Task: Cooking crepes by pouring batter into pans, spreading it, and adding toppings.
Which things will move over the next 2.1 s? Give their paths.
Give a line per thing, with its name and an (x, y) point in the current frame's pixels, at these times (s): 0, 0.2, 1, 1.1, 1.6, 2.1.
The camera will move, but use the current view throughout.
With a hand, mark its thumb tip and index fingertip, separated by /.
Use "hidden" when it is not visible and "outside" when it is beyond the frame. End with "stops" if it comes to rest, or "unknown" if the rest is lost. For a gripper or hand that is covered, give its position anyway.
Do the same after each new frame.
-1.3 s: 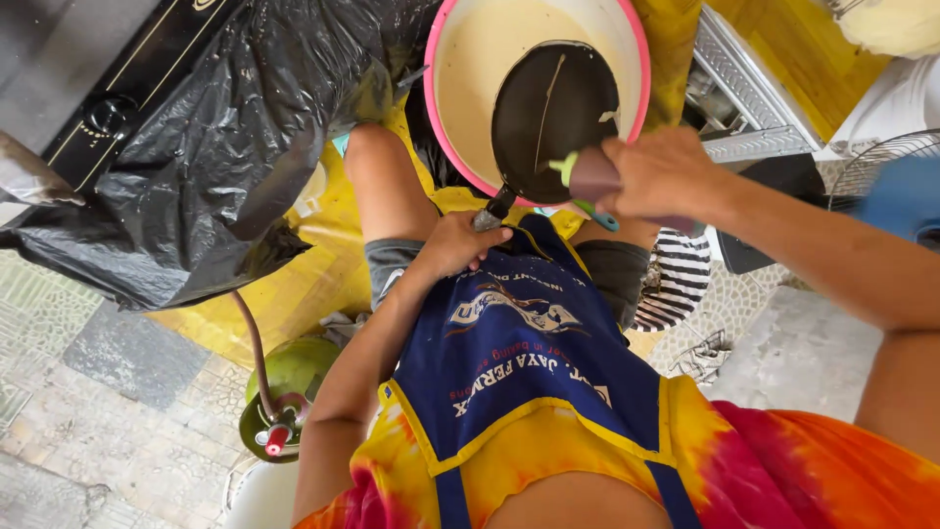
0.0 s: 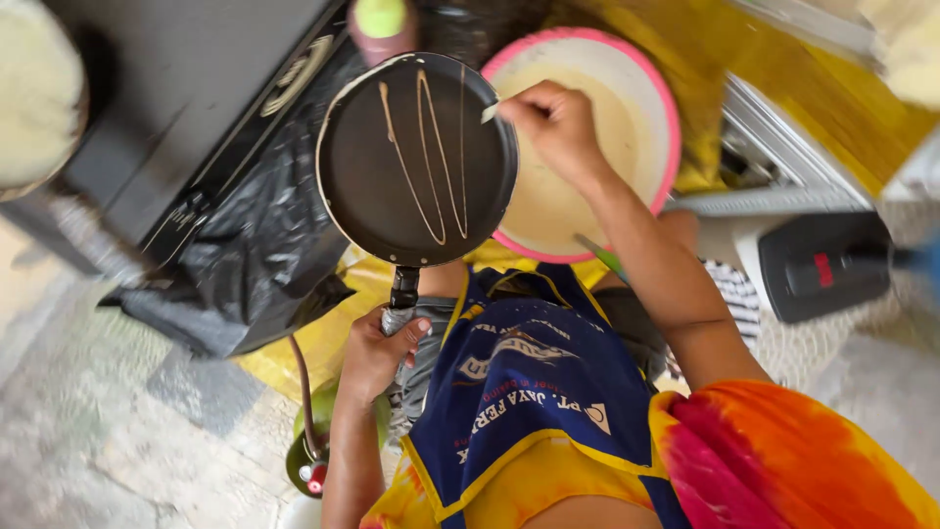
black frying pan: (417, 160) (526, 160) (538, 163) (527, 162) (532, 149) (535, 128)
ladle with green handle: (592, 248) (592, 248) (607, 245) (618, 225) (675, 201) (634, 164)
small crepe scrap: (489, 112) (771, 148) hidden hidden hidden hidden
left hand: (425, 320)/(412, 337) (486, 316)/(470, 324) (512, 273)/(484, 286) (500, 272)/(475, 287) (475, 233)/(441, 242) (494, 197)/(480, 224)
right hand: (514, 96)/(515, 94) (772, 162)/(773, 171) (614, 268)/(624, 258) (621, 262)/(637, 248) (764, 246)/(759, 217) (712, 236)/(713, 194)

